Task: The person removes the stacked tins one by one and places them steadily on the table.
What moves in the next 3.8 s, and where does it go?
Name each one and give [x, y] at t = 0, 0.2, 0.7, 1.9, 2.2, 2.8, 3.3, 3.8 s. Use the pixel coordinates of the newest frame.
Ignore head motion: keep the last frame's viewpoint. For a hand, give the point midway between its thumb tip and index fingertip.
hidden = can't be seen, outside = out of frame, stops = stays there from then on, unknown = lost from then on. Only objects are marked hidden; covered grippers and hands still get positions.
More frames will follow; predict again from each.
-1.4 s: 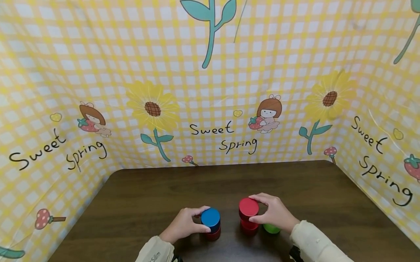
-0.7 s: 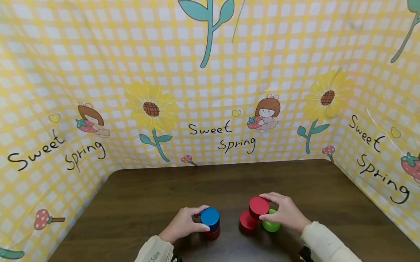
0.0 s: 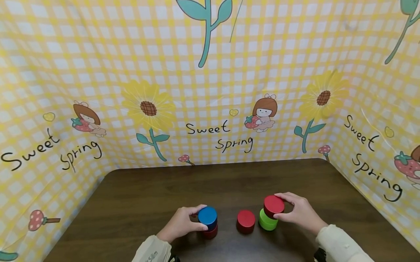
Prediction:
red round tin: [274, 206] [278, 206] [285, 206] [293, 206] [293, 208] [292, 210] [290, 213] [291, 215]
right hand: [265, 204] [269, 204] [276, 204] [284, 205] [284, 207] [284, 209] [283, 211] [284, 214]

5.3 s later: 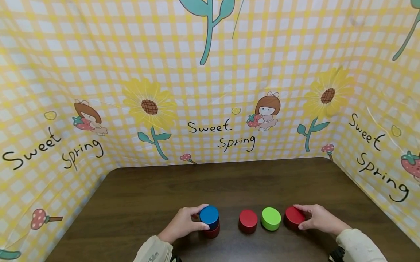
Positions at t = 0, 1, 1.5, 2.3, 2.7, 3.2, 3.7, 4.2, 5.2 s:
blue round tin: [209, 218] [209, 218] [209, 218] [209, 218] [209, 218] [209, 218] [209, 217] [209, 218] [220, 216]
left hand: [203, 213] [203, 212] [202, 213] [203, 216] [204, 217] [204, 222] stops
right hand: [288, 215] [282, 205] [265, 202] [236, 202] [222, 201] [211, 208] [202, 212] [199, 215] [210, 213]

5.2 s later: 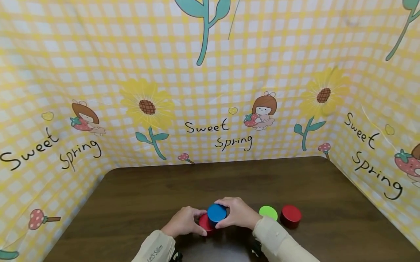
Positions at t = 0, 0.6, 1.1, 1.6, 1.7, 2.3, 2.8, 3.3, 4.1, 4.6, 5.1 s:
blue round tin: [217, 215] [227, 211] [239, 209] [254, 209] [257, 209] [271, 207] [288, 205] [300, 206] [314, 204] [314, 203] [309, 204]
right hand: [207, 212] [217, 209] [229, 207] [242, 208] [246, 208] [261, 205] [276, 203] [287, 205] [301, 204] [302, 201] [299, 201]

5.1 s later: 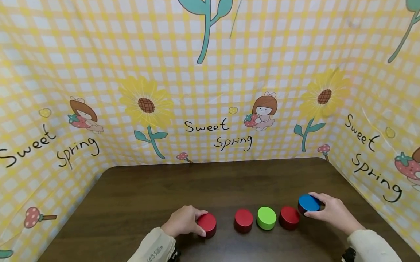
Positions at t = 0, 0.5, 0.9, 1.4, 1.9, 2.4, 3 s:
blue round tin: [308, 205] [308, 204] [309, 208] [311, 212] stops
red round tin: [207, 225] [207, 225] [207, 225] [207, 225] [206, 225] [208, 220] [221, 220]
left hand: [201, 222] [201, 222] [200, 222] [201, 222] [200, 222] [202, 218] [215, 217]
right hand: [298, 202] [298, 200] [298, 204] [300, 210] stops

